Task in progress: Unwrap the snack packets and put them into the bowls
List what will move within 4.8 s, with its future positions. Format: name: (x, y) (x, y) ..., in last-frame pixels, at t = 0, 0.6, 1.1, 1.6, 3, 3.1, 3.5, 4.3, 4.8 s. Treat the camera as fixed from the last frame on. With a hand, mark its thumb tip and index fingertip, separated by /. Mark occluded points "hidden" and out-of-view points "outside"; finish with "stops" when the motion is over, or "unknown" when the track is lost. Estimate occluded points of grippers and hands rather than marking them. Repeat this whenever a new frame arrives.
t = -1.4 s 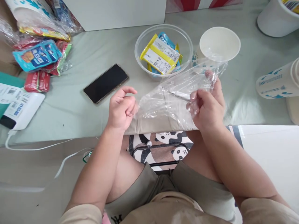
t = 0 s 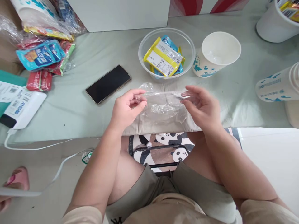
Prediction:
clear plastic wrap sheet: (162, 105) (163, 109) (159, 119) (148, 118) (162, 113) (165, 114) (162, 109) (161, 112) (162, 107)
left hand: (147, 103)/(145, 94) (137, 82)/(135, 94) (152, 90)/(145, 100) (130, 83)/(127, 92) (152, 110)/(155, 108) (156, 113)/(153, 114) (158, 100)/(144, 98) (158, 109)/(154, 93) (152, 102)/(151, 102)
right hand: (183, 102)/(182, 89) (188, 96)/(191, 92) (167, 116)/(168, 90) (173, 128)/(165, 107) (172, 109)/(171, 110) (173, 109)/(173, 111) (167, 108)/(170, 102) (172, 111)/(170, 116) (165, 114)/(166, 99)

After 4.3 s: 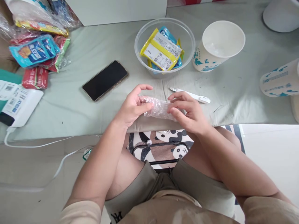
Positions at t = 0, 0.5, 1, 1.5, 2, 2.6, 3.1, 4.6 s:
clear plastic wrap sheet: (158, 108) (159, 104) (160, 103) (168, 98) (220, 45) (216, 46) stops
bunch of blue snack packets: (34, 50) (34, 50) (34, 50) (34, 50) (34, 50) (34, 50) (37, 56) (141, 97)
clear plastic wrap sheet: hidden hidden hidden hidden hidden hidden (39, 56) (146, 97)
white utility knife: (192, 96) (192, 96) (192, 96) (192, 96) (192, 96) hidden hidden (181, 95)
left hand: (156, 105)/(152, 89) (149, 99)/(148, 98) (157, 102)/(155, 95) (164, 106)/(160, 92) (150, 87)/(149, 88) (50, 79)/(42, 76) (37, 89)/(37, 80) (144, 107)/(143, 90)
right hand: (170, 108)/(168, 113) (163, 111)/(164, 95) (163, 106)/(170, 87) (176, 100)/(174, 94) (224, 40)/(220, 21) (87, 71)/(78, 69) (59, 69)/(40, 51) (181, 101)/(182, 101)

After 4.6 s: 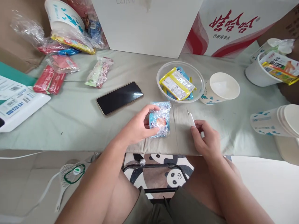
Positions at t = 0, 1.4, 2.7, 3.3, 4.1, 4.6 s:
bunch of blue snack packets: (159, 119) (160, 116) (165, 128) (169, 126) (168, 123) (171, 126)
clear plastic wrap sheet: (161, 119) (161, 117) (169, 133) (168, 125) (158, 118) (155, 119)
white utility knife: (192, 122) (198, 123) (205, 126) stops
left hand: (159, 128)/(159, 113) (158, 116)/(150, 109) (155, 114)/(154, 117) (142, 105)/(138, 102) (144, 95)/(142, 102) unknown
right hand: (191, 127)/(191, 126) (199, 126)/(198, 122) (190, 152)/(192, 157) (202, 137)/(197, 136) (184, 132)/(182, 134) (165, 146)/(163, 148)

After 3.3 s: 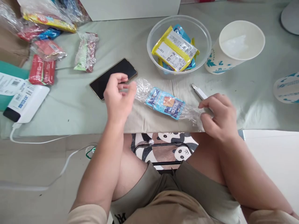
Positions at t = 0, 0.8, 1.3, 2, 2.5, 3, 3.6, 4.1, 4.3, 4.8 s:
bunch of blue snack packets: (165, 103) (163, 101) (165, 102) (163, 102) (159, 100) (169, 98) (179, 98) (172, 106) (171, 106) (173, 97)
clear plastic wrap sheet: (165, 103) (153, 96) (149, 97) (144, 101) (143, 94) (148, 93) (166, 98) (157, 109) (158, 115) (148, 102)
left hand: (134, 84)/(129, 81) (136, 72)/(134, 80) unknown
right hand: (203, 113)/(198, 112) (181, 108)/(179, 111) (162, 124)/(160, 126) (166, 106)/(166, 93) (158, 113)/(151, 106) (167, 109)/(168, 93) (184, 103)/(181, 93) (181, 112)/(172, 107) (179, 113)/(172, 108) (183, 101)/(180, 95)

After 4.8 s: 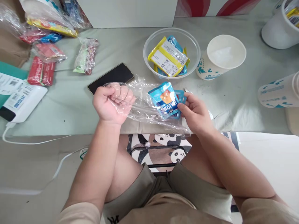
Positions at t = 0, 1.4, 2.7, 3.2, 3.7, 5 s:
bunch of blue snack packets: (167, 100) (187, 86) (167, 54) stops
clear plastic wrap sheet: (143, 105) (138, 93) (146, 97) (135, 110) (141, 119) (147, 111)
left hand: (117, 80)/(109, 100) (78, 78)/(89, 100) (108, 76)/(105, 99) (100, 80)/(101, 103) (114, 77)/(112, 93) (125, 82)/(125, 86)
right hand: (175, 104)/(173, 98) (193, 89)/(196, 87) (168, 47)/(165, 43) (153, 119)/(151, 102) (157, 121)/(158, 101) (167, 113)/(175, 92)

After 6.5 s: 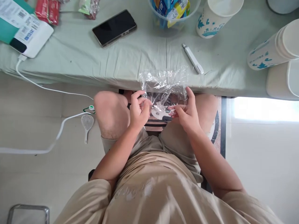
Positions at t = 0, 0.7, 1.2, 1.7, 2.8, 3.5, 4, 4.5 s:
clear plastic wrap sheet: (164, 90) (169, 105) (168, 100) (167, 103) (157, 107) (152, 111) (157, 116) (162, 116)
left hand: (150, 99)/(143, 94) (158, 105)/(153, 88) (137, 78)/(137, 85) (128, 99)/(129, 101) (134, 83)/(128, 85) (118, 82)/(113, 87) (120, 82)/(122, 86) (131, 85)/(136, 92)
right hand: (173, 105)/(185, 89) (194, 113)/(186, 112) (199, 112)/(195, 112) (194, 109)/(200, 97) (204, 93)/(193, 104) (194, 100)/(185, 99) (189, 112)/(205, 90) (191, 120)/(206, 99)

